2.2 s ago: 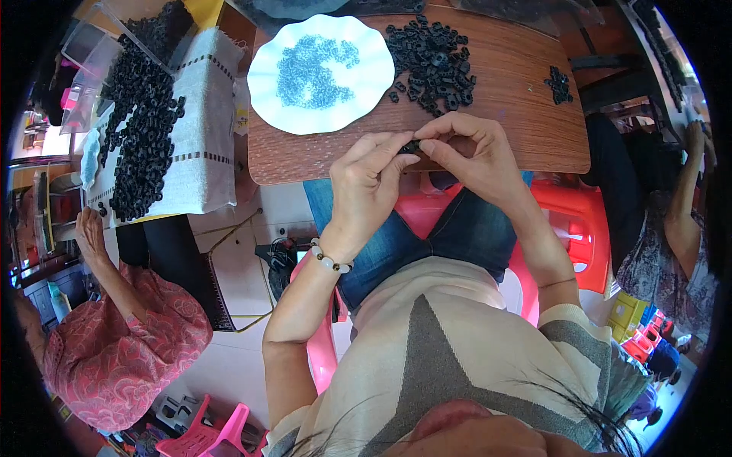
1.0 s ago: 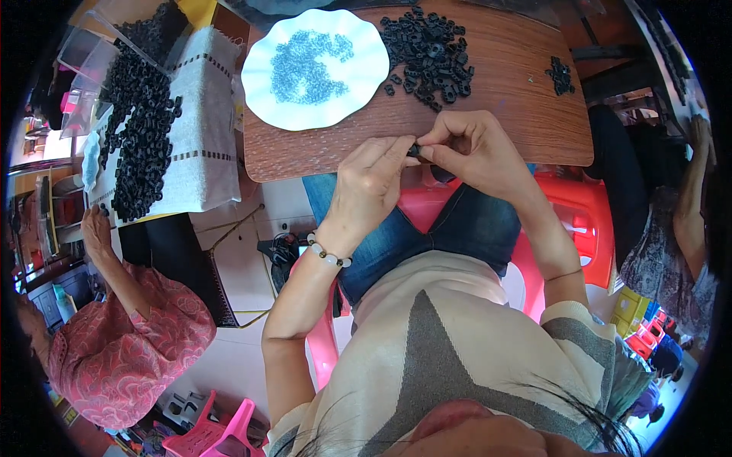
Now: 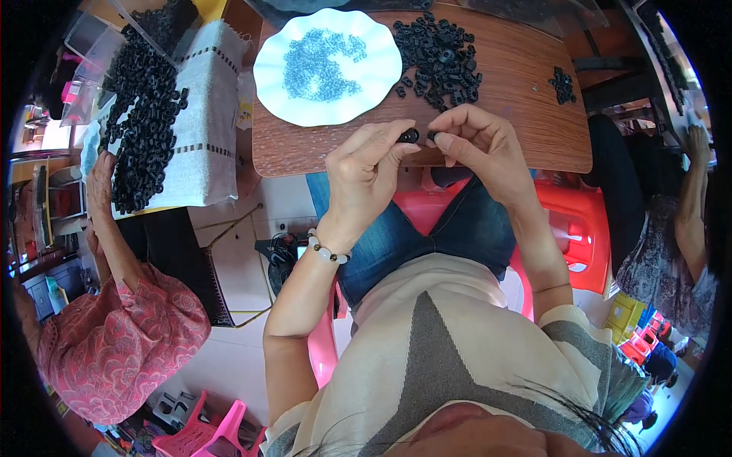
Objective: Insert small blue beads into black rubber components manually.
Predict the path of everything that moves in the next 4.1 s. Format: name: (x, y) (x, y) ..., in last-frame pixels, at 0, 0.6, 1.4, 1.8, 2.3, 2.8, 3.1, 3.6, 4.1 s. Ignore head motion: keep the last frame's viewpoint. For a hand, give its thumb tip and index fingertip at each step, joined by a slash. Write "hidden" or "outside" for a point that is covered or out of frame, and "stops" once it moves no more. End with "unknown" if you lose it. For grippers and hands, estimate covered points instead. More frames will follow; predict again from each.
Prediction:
black oval component: (408, 136) (412, 138) (416, 144) (418, 152) (429, 159) (430, 157) (433, 162) (429, 157) (420, 145)
small black insert: (432, 135) (423, 135) (424, 141) (425, 150) hidden hidden hidden hidden hidden
left hand: (401, 143)/(409, 123) (402, 145)/(415, 125) (409, 151)/(419, 130) (409, 156)/(422, 140) (414, 165)/(431, 148) (410, 164)/(431, 142) (421, 174)/(433, 146) (425, 170)/(431, 143) (419, 163)/(416, 133)
right hand: (439, 139)/(430, 129) (434, 140)/(426, 130) (436, 141)/(431, 136) (434, 155)/(432, 157) (440, 157)/(437, 157) (440, 157)/(423, 140) (452, 160)/(406, 149) (453, 150)/(410, 151) (424, 148)/(421, 133)

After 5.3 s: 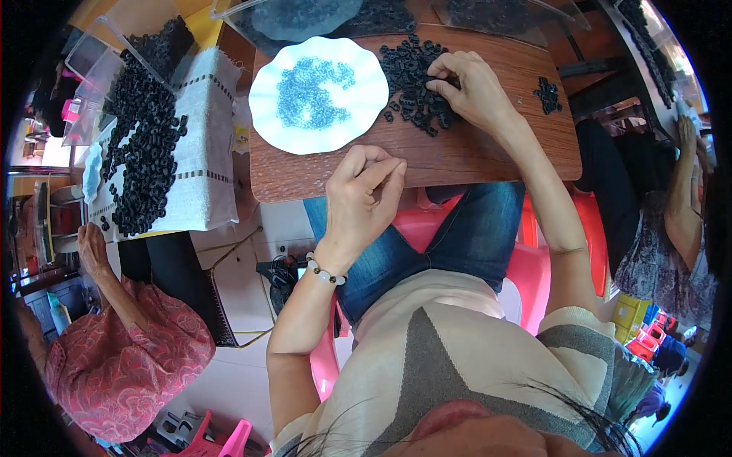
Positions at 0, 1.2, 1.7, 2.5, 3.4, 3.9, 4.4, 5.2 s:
black oval component: (432, 79) (380, 151) (390, 158) (376, 151) (393, 164) (402, 172) (396, 164) (398, 163)
left hand: (399, 167)/(400, 160) (387, 157)/(380, 137) (397, 165)/(391, 149) (385, 154)/(379, 141) (379, 151)/(383, 133) (410, 184)/(412, 161) (404, 180)/(399, 151) (401, 175)/(399, 148)
right hand: (433, 83)/(436, 73) (327, 89)/(318, 80) (360, 114)/(355, 105) (335, 76)/(355, 81) (380, 140)/(383, 133) (422, 144)/(422, 141) (471, 98)/(466, 88) (417, 161)/(408, 152)

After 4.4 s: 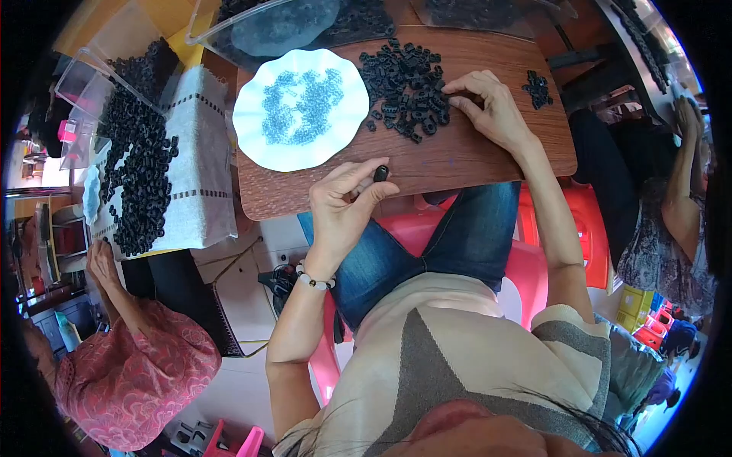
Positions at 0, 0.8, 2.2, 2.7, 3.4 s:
black oval component: (381, 174) (382, 174) (401, 185) (405, 191) (397, 182)
left hand: (390, 189)/(383, 160) (387, 184)/(382, 158) (398, 197)/(399, 170) (391, 204)/(403, 179) (403, 200)/(392, 172)
right hand: (456, 98)/(451, 89) (399, 171)/(390, 162) (412, 185)/(388, 174) (422, 187)/(386, 192) (408, 168)/(400, 168)

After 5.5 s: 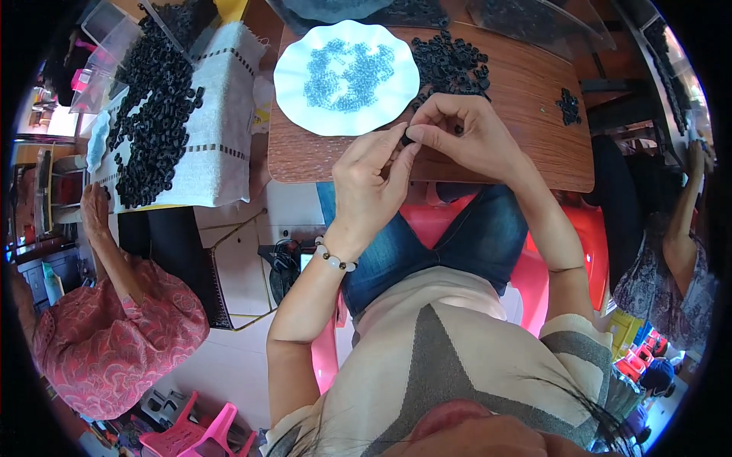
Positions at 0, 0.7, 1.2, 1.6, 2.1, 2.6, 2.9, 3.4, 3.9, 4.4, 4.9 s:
black oval component: (407, 138) (397, 136) (400, 134) (398, 132) (397, 131) (419, 148) (412, 142) (418, 145) (422, 147) (424, 150) (421, 153)
small bluish bead: hidden hidden hidden hidden (413, 92) (433, 146) (420, 141) (429, 138) (434, 140) (435, 141) hidden
left hand: (409, 148)/(406, 123) (401, 144)/(402, 122) (404, 142)/(402, 122) (402, 140)/(400, 121) (407, 144)/(405, 123) (419, 157)/(421, 133) (417, 151)/(418, 128) (419, 156)/(420, 131) (423, 159)/(424, 133) stops
right hand: (414, 132)/(416, 129) (341, 59)/(353, 51) (327, 60)/(325, 55) (348, 43)/(351, 38) (422, 81)/(422, 82) (438, 146)/(439, 145) (423, 146)/(423, 142) (433, 142)/(420, 125) (438, 145)/(423, 131) (437, 147)/(426, 130) (437, 160)/(429, 134)

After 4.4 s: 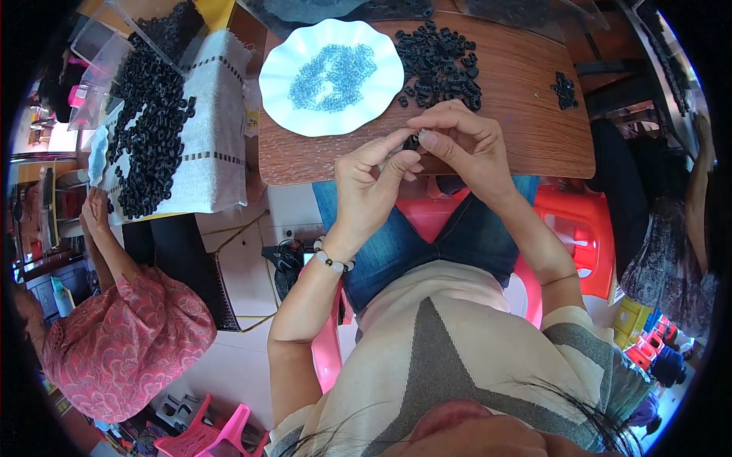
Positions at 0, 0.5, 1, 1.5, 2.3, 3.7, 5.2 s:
black oval component: (412, 143) (409, 147) (411, 145) (408, 145) (409, 144) (428, 158) (437, 169)
small black insert: hidden hidden hidden hidden (459, 94) (435, 155) hidden
left hand: (413, 155)/(414, 129) (412, 155)/(413, 130) (418, 156)/(418, 132) (415, 157)/(412, 134) (413, 155)/(415, 131) (417, 163)/(428, 146) (417, 179)/(439, 154)
right hand: (423, 139)/(411, 123) (426, 152)/(414, 127) (500, 79)/(496, 70) (479, 59)/(472, 46) (466, 98)/(459, 90) (442, 155)/(439, 150) (445, 164)/(413, 166)

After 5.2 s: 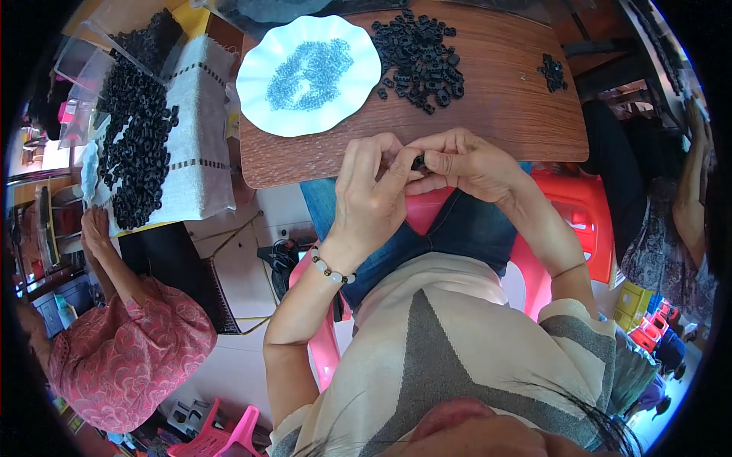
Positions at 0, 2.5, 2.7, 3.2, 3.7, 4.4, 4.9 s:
black oval component: hidden (456, 71) (445, 80) (398, 139) hidden hidden (377, 130)
left hand: (399, 173)/(419, 146) (403, 155)/(400, 152) (402, 153)/(399, 146) (400, 150)/(393, 121) (383, 134)/(383, 117) (377, 131)/(381, 115) (370, 132)/(379, 112)
right hand: (426, 157)/(394, 161) (458, 80)/(462, 68) (453, 86)/(449, 71) (416, 150)/(400, 129) (367, 89)/(362, 80) (349, 90)/(353, 84) (395, 138)/(397, 135)

